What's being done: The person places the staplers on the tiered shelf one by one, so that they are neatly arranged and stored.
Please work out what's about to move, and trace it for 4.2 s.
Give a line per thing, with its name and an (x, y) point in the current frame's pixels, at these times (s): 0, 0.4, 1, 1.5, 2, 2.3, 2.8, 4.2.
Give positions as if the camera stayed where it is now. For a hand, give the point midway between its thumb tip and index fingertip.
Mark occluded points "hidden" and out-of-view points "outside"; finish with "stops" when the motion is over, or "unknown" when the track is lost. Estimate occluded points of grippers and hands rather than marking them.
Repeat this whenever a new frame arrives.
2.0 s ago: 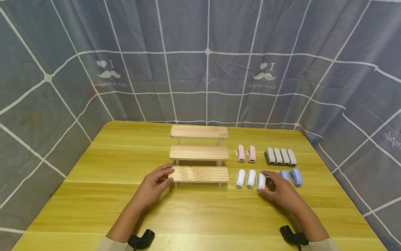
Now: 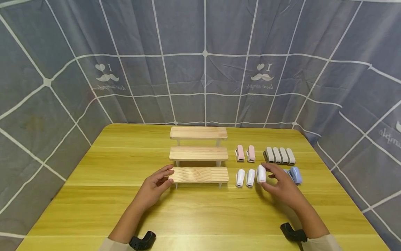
white mini stapler: (261, 174) (257, 171) (243, 164) (232, 157) (216, 153) (210, 150) (201, 143) (184, 128)
right hand: (259, 174) (255, 170) (240, 163) (228, 156) (213, 153) (206, 150) (198, 142) (179, 128)

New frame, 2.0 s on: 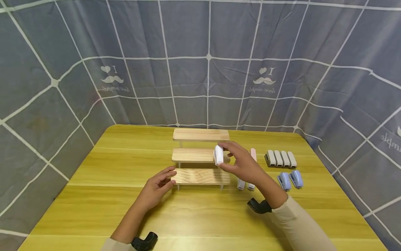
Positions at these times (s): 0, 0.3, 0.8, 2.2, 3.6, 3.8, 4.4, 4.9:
white mini stapler: (219, 155) (212, 151) (204, 144) (187, 130) (181, 129) stops
right hand: (215, 155) (209, 152) (201, 144) (182, 130) (178, 129) (178, 129) (182, 131) (192, 137)

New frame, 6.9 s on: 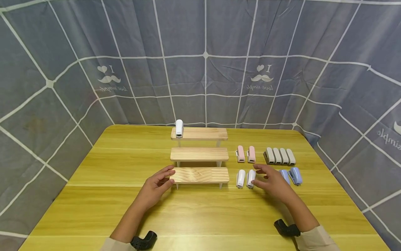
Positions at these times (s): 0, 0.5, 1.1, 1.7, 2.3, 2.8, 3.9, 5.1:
white mini stapler: (251, 178) (251, 178) (251, 177) (251, 177) (251, 176) (251, 171) (241, 158) (221, 146)
right hand: (250, 173) (248, 177) (249, 177) (248, 177) (248, 176) (249, 170) (238, 158) (219, 145)

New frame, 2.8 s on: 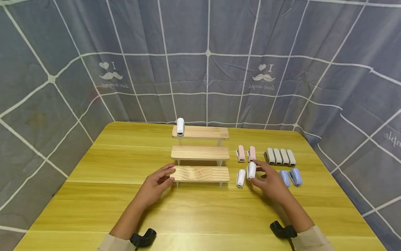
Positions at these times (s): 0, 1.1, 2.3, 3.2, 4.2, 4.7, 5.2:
white mini stapler: (251, 171) (242, 157) (223, 146) (203, 132) (191, 126) stops
right hand: (250, 170) (238, 157) (220, 144) (200, 131) (187, 126) stops

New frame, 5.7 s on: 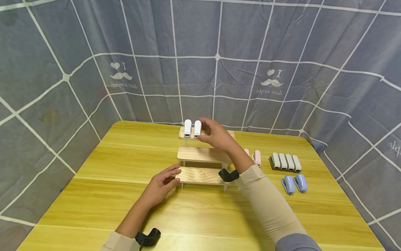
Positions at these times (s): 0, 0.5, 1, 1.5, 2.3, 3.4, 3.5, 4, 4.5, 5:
right hand: (196, 128) (205, 128) (227, 135) (245, 151) (246, 174) (243, 181) (243, 182) (242, 182) (242, 181) (243, 178)

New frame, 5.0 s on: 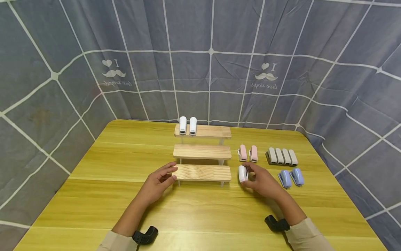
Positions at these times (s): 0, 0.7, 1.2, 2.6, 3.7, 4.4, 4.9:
white mini stapler: (243, 174) (245, 167) (241, 158) (220, 136) (207, 127) (202, 126) (202, 126)
right hand: (239, 174) (241, 168) (238, 158) (217, 136) (204, 128) (199, 127) (199, 126)

